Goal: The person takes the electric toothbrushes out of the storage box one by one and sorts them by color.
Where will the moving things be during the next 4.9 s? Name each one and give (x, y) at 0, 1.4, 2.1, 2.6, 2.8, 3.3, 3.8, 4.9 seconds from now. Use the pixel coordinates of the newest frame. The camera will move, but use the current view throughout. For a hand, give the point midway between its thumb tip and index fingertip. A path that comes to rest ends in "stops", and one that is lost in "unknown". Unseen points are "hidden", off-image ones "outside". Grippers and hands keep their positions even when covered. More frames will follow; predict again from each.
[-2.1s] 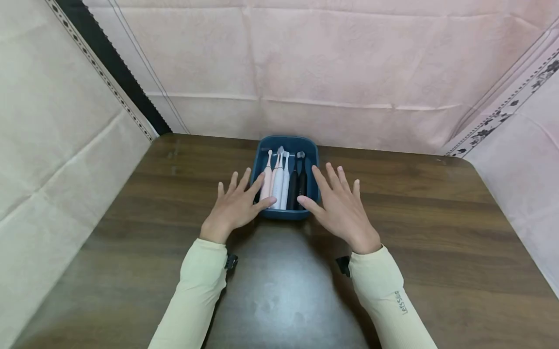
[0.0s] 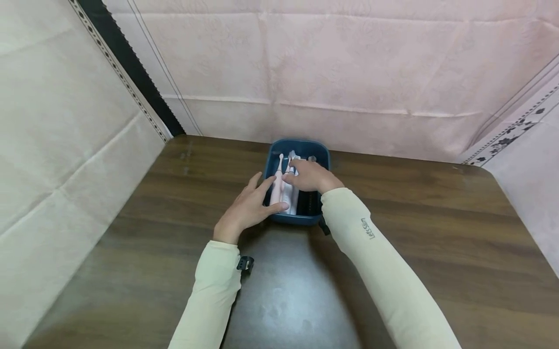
white electric toothbrush with silver ring: (288, 188) (287, 187) (288, 166) (294, 160) (298, 155) (325, 152) (345, 155) (376, 163)
right hand: (284, 170) (280, 179) (279, 164) (287, 157) (294, 153) (322, 150) (342, 155) (373, 162)

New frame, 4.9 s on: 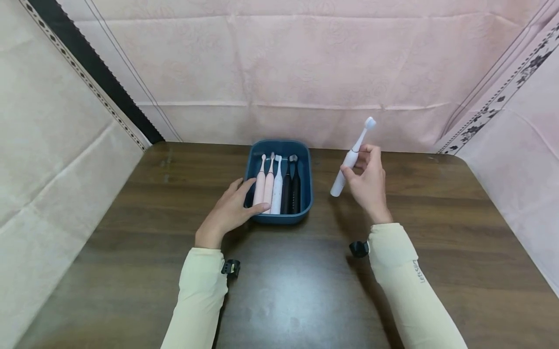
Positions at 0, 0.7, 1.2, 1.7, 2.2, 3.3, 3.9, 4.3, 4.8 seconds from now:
white electric toothbrush with silver ring: (351, 158) (342, 164) stops
right hand: (349, 158) (340, 163) (338, 166) (337, 167) (341, 168) (330, 171) (289, 165) (274, 168) (269, 167)

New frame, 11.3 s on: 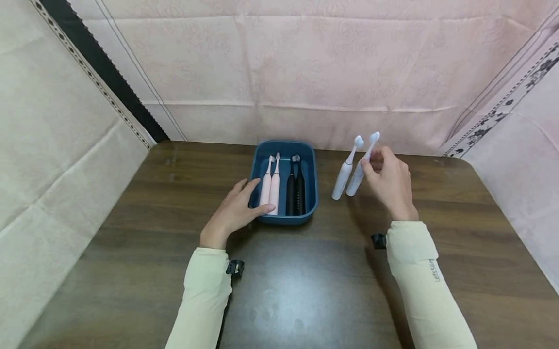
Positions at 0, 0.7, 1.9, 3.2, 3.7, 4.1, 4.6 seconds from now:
right hand: (364, 158) (381, 161) (344, 152) (291, 153) (281, 152) (278, 155) (274, 154)

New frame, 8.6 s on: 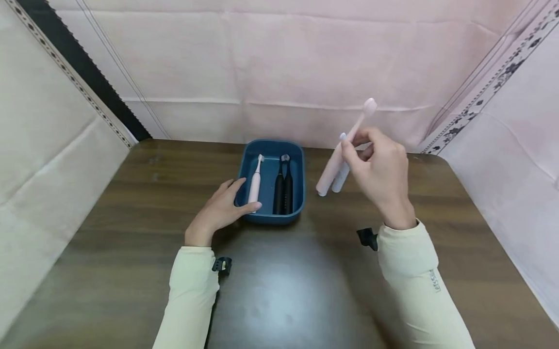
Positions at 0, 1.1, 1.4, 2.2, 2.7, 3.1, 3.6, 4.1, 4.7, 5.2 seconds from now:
pink electric toothbrush: (344, 148) (385, 159) (381, 162) (378, 170) stops
right hand: (347, 141) (391, 150) (387, 153) (383, 163) (383, 162) (384, 163) (392, 171) (366, 168) (300, 156) (263, 149)

